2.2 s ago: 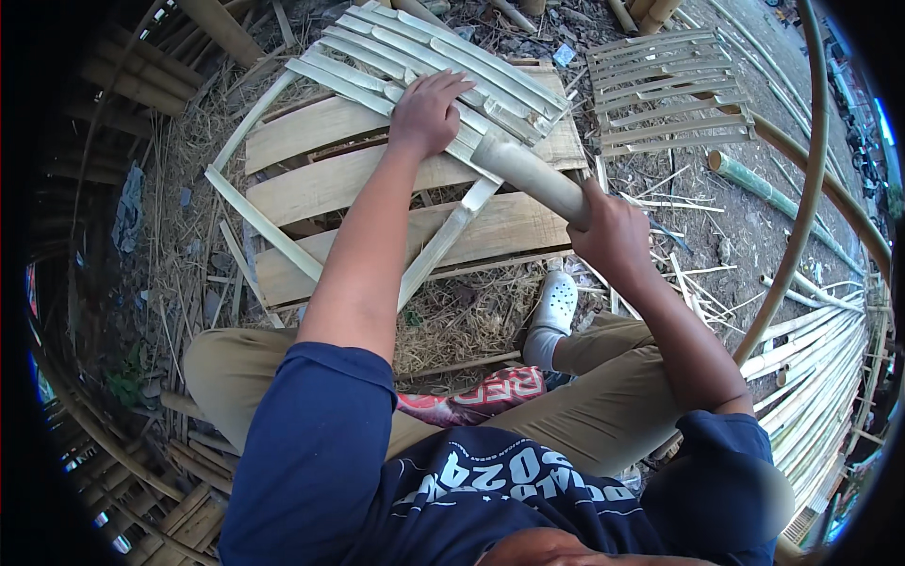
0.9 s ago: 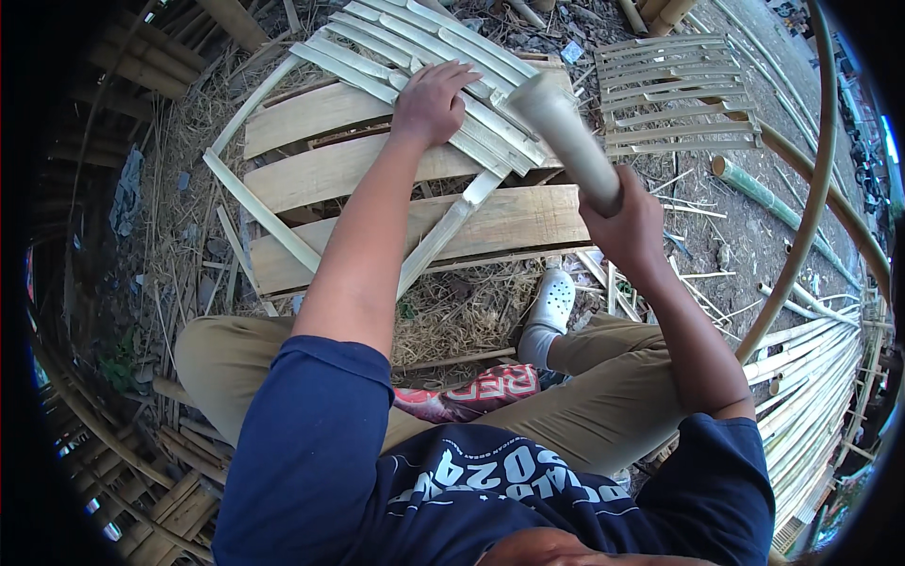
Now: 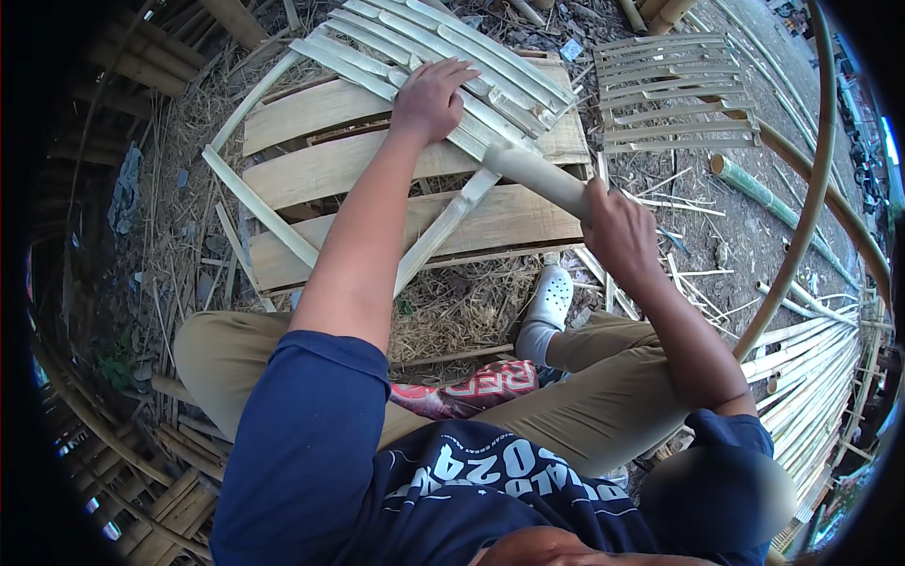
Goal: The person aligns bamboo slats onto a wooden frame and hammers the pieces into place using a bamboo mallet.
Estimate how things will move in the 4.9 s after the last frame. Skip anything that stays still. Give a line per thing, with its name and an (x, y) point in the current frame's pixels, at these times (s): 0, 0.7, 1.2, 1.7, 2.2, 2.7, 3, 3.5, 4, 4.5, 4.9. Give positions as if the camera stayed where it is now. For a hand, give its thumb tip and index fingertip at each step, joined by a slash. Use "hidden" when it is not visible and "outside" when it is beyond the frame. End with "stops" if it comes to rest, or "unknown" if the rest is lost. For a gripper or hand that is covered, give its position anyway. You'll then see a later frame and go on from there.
thick bamboo tube mallet: (543, 180) (622, 171) (552, 186) (542, 183) (592, 152) (537, 190) (636, 148) (547, 179) (538, 182) (632, 159) (537, 201)
right hand: (587, 218)/(598, 198) (593, 213)/(606, 190) (587, 231)/(597, 204) (579, 227)/(590, 210) (585, 209)/(609, 186) (573, 233)/(585, 213) (602, 196)/(627, 174) (581, 228)/(592, 201) (571, 236)/(585, 211) (571, 212)/(598, 200) (542, 256)/(567, 240)

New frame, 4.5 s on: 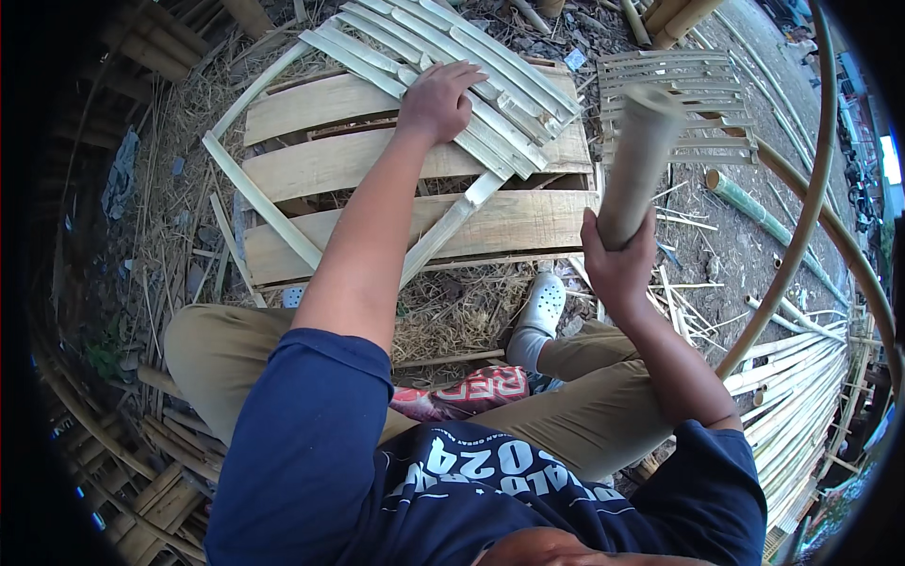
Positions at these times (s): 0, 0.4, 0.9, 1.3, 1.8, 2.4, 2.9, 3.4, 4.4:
thick bamboo tube mallet: (636, 168) (539, 204) (520, 205) (532, 206) (541, 198) (529, 207) (567, 176) (546, 194) (646, 173)
right hand: (574, 218)/(601, 207) (542, 259)/(567, 244) (525, 262)/(552, 250) (533, 254)/(560, 245) (548, 251)/(573, 240) (542, 260)/(566, 249) (553, 229)/(581, 226) (537, 248)/(566, 244) (584, 217)/(602, 218)

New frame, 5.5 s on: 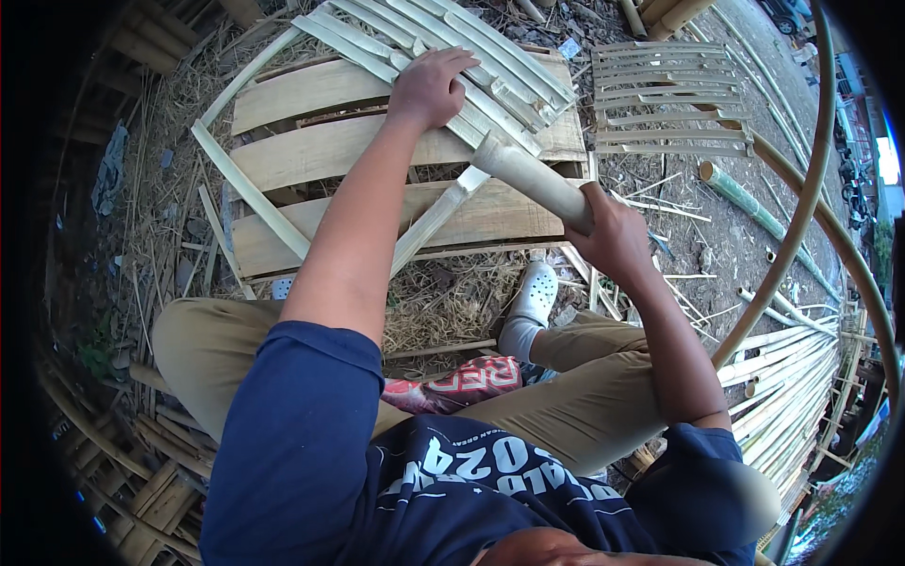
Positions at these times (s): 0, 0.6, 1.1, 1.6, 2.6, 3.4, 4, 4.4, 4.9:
thick bamboo tube mallet: (536, 181) (595, 163) (561, 157) (550, 165) (550, 178) (534, 226) (550, 155) (542, 156) (569, 197)
right hand: (570, 224)/(584, 199) (593, 185)/(609, 165) (596, 190)/(597, 158) (599, 172)/(601, 155) (593, 190)/(589, 165) (588, 214)/(569, 186) (588, 186)/(584, 155) (585, 193)/(582, 164) (538, 245)/(558, 231)

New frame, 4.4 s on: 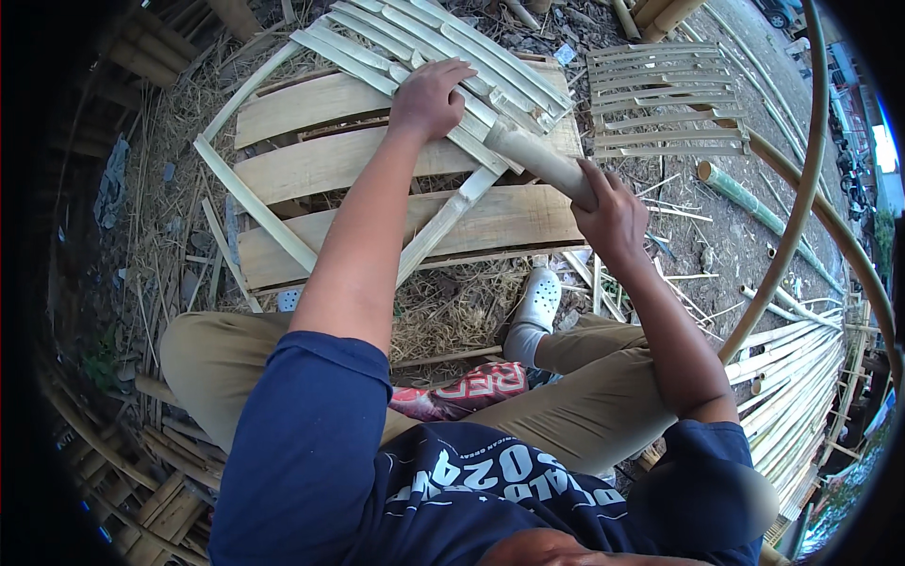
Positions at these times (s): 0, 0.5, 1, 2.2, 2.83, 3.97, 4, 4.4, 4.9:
thick bamboo tube mallet: (543, 161) (571, 201) (526, 214) (575, 193) (529, 202) (515, 207) (515, 206) (534, 199) (525, 205)
right hand: (586, 197)/(582, 168) (542, 249)/(560, 235) (510, 267)/(544, 251) (534, 236)/(566, 239) (510, 249)/(540, 253) (504, 252)/(533, 256) (501, 255)/(530, 258) (521, 250)/(556, 255) (512, 247)/(541, 254)

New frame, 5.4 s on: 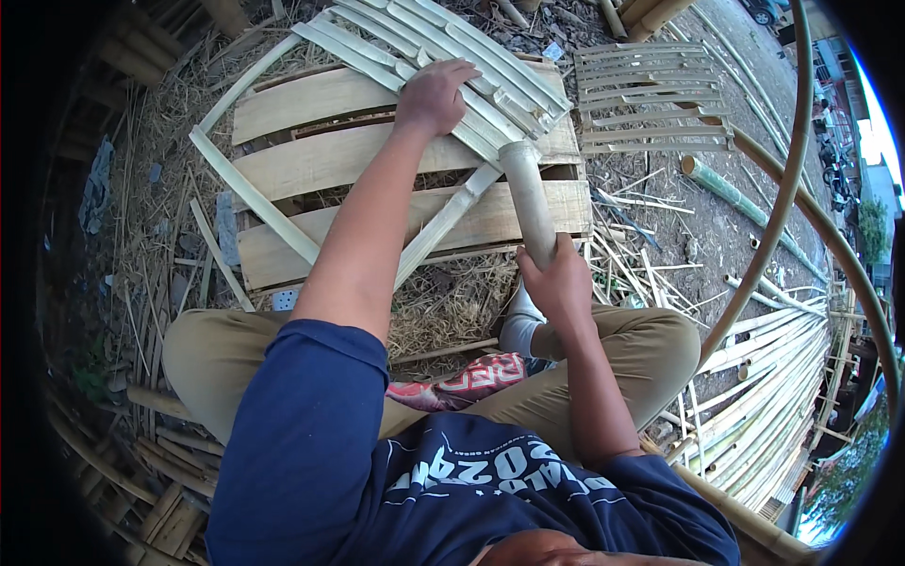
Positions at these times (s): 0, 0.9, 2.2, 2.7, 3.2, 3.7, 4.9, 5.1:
thick bamboo tube mallet: (530, 205) (527, 204) (520, 206) (533, 205) (644, 208) (534, 204) stops
right hand: (521, 252)/(552, 251) (520, 251)/(548, 246) (514, 255)/(543, 241) (518, 250)/(547, 245) (557, 232)/(581, 228) (520, 247)/(551, 242) stops

